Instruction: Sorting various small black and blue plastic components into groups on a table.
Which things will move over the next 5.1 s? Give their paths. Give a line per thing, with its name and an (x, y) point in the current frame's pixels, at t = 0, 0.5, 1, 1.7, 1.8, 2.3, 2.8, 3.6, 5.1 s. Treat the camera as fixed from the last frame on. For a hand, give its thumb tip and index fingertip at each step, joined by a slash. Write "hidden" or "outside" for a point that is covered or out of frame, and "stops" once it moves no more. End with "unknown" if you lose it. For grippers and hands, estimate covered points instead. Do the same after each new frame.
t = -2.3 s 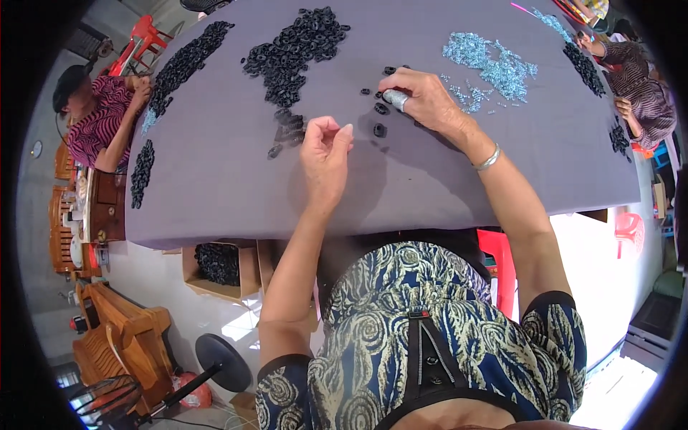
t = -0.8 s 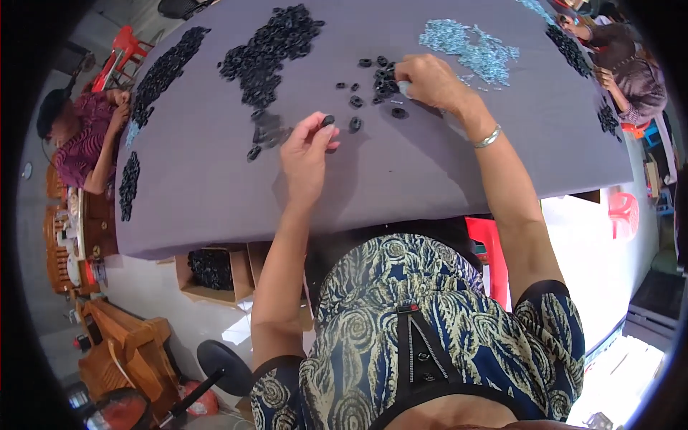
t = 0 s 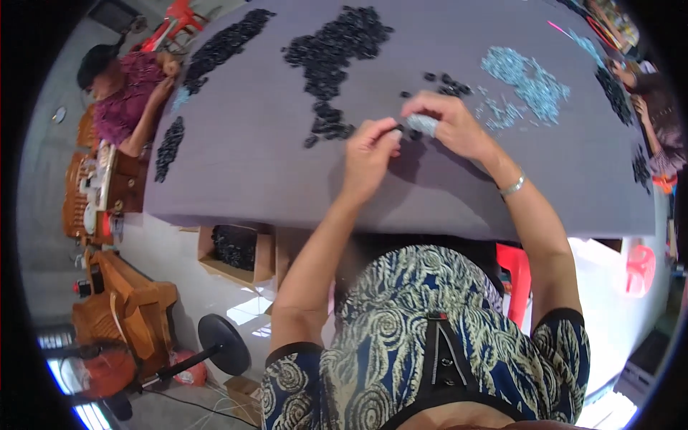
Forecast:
black oval plastic shell: (399, 129) (394, 132) (395, 131) (396, 131) (394, 131) (393, 129) (390, 127) (385, 124) (394, 127)
right hand: (415, 120)/(408, 113) (403, 132)/(403, 128) (409, 119)/(406, 118) (406, 122)/(403, 121) (405, 122)/(401, 120) (405, 126)/(402, 121) (409, 140)/(396, 129) (468, 112)/(462, 107) (428, 111)/(423, 108)

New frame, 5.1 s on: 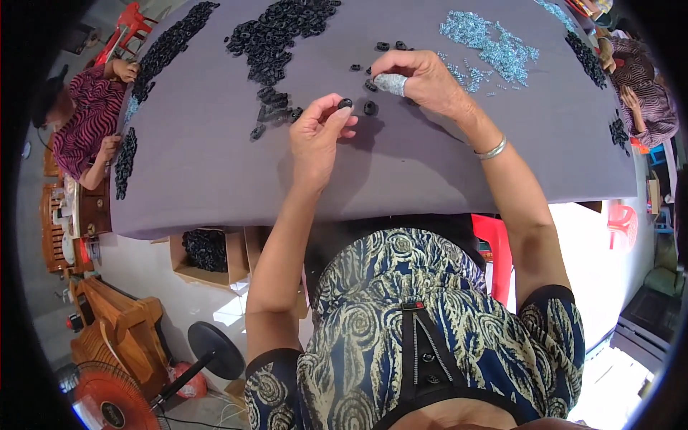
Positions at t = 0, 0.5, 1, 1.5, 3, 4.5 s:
black oval plastic shell: (345, 104) (350, 105) (353, 108) (354, 108) (357, 112) hidden
left hand: (344, 108)/(344, 98) (349, 110)/(349, 97) (352, 113)/(352, 100) (356, 115)/(356, 103) (357, 117)/(359, 106) (359, 113)/(353, 97)
right hand: (382, 83)/(376, 80) (368, 98)/(355, 94) (364, 101)/(361, 101) (362, 103)/(362, 105) (367, 105)/(367, 96) (353, 88)/(364, 120)

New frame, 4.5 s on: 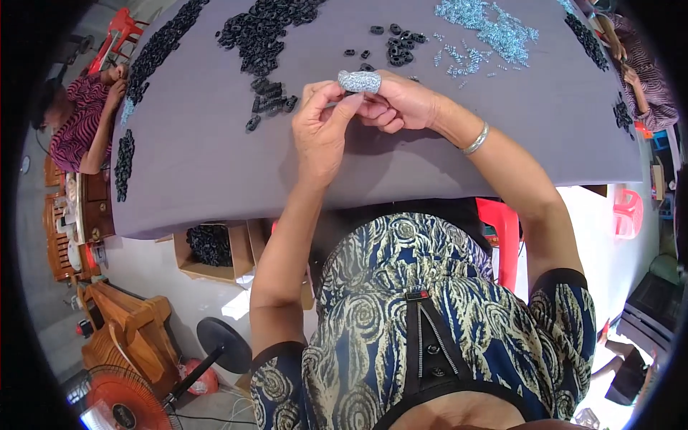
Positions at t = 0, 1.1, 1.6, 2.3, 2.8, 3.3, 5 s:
black oval plastic shell: hidden (413, 85) (411, 85) (381, 82) (360, 95) (329, 88) (327, 87)
left hand: (355, 99)/(348, 83) (312, 100)/(308, 91) (345, 104)/(343, 96) (370, 109)/(362, 89) (363, 104)/(357, 87) (329, 91)/(333, 82) (328, 90)/(329, 80)
right hand: (347, 73)/(360, 105) (419, 68)/(412, 63) (420, 85)/(414, 78) (392, 85)/(380, 78) (373, 99)/(369, 85) (418, 68)/(404, 60) (401, 59)/(389, 44)

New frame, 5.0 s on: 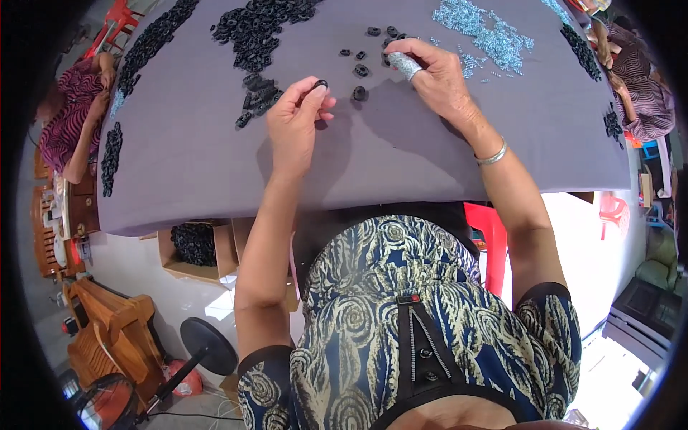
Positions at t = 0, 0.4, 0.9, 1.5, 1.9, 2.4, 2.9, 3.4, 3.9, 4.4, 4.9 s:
black oval plastic shell: (359, 94) (360, 94) (386, 93) stops
right hand: (397, 60)/(387, 45) (369, 100)/(357, 88) (405, 60)/(399, 54) (441, 37)/(436, 25) (433, 45)/(427, 32) (427, 47)/(420, 37) (417, 57)/(403, 44) (412, 65)/(397, 53) (415, 59)/(405, 44) stops

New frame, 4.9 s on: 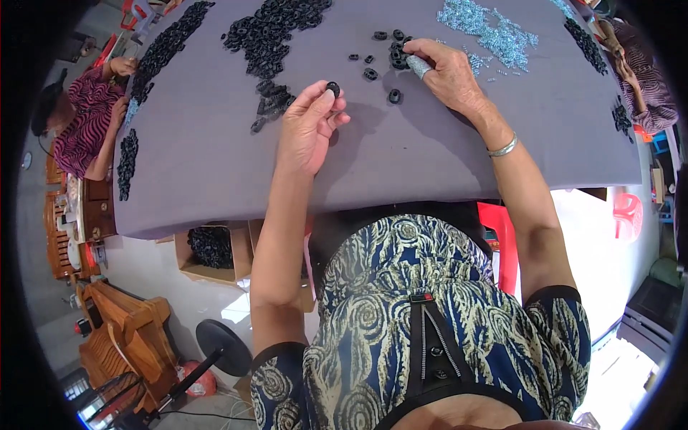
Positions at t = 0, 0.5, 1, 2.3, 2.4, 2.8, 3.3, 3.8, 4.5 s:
black oval plastic shell: (332, 89) (328, 90) (336, 91) (349, 90) stops
small black plastic insert: (369, 59) (369, 59) (369, 59) hidden hidden hidden hidden hidden (356, 89)
left hand: (327, 94)/(331, 84) (325, 91)/(330, 84) (332, 93)/(337, 86) (344, 96)/(350, 86) (347, 97)/(352, 87) (352, 99)/(357, 91) (352, 99)/(357, 92) (349, 100)/(352, 89) (348, 99)/(352, 88)
right hand: (422, 64)/(409, 48) (427, 59)/(411, 47) (397, 52)/(369, 43) (360, 82)/(353, 81) (360, 85)/(354, 83) (362, 87)/(359, 85) (364, 88)/(359, 87) (366, 80)/(361, 82) (373, 87)/(359, 85)

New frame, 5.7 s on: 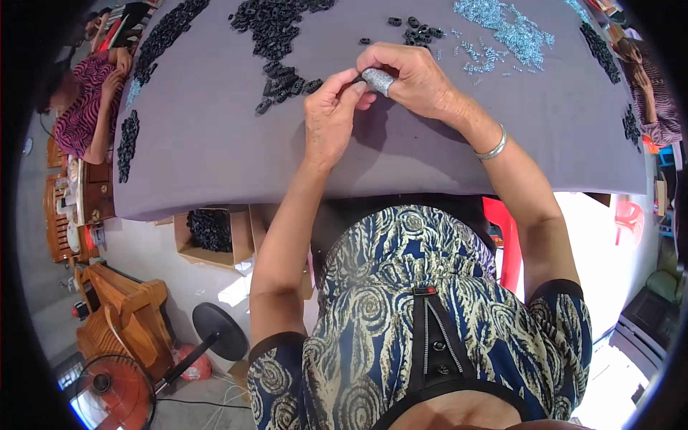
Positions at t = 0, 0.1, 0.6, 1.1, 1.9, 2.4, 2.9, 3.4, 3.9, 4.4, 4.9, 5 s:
black oval plastic shell: (358, 81) (358, 79) (354, 75) (370, 78) (330, 78) (320, 79) (310, 81) stops
black oval plastic shell: hidden hidden hidden hidden (407, 83) (407, 82) (382, 80) (356, 79) (351, 79) (354, 80) (364, 77) (365, 79)
left hand: (360, 84)/(362, 71) (361, 84)/(361, 70) (356, 80)/(358, 66) (369, 86)/(368, 68) (332, 83)/(327, 73) (326, 83)/(323, 71) (382, 96)/(376, 78) (359, 83)/(359, 73) (354, 81)/(355, 73) (354, 83)/(356, 73) (363, 84)/(365, 72) (363, 84)/(365, 72)
right hand: (372, 76)/(369, 68) (373, 75)/(369, 66) (380, 64)/(369, 62) (368, 60)/(383, 91) (414, 54)/(413, 52) (429, 83)/(413, 76) (387, 88)/(384, 83) (403, 32)/(395, 25) (421, 25)/(398, 17) (456, 47)/(439, 40) (447, 54)/(443, 45) (439, 55)/(435, 49)

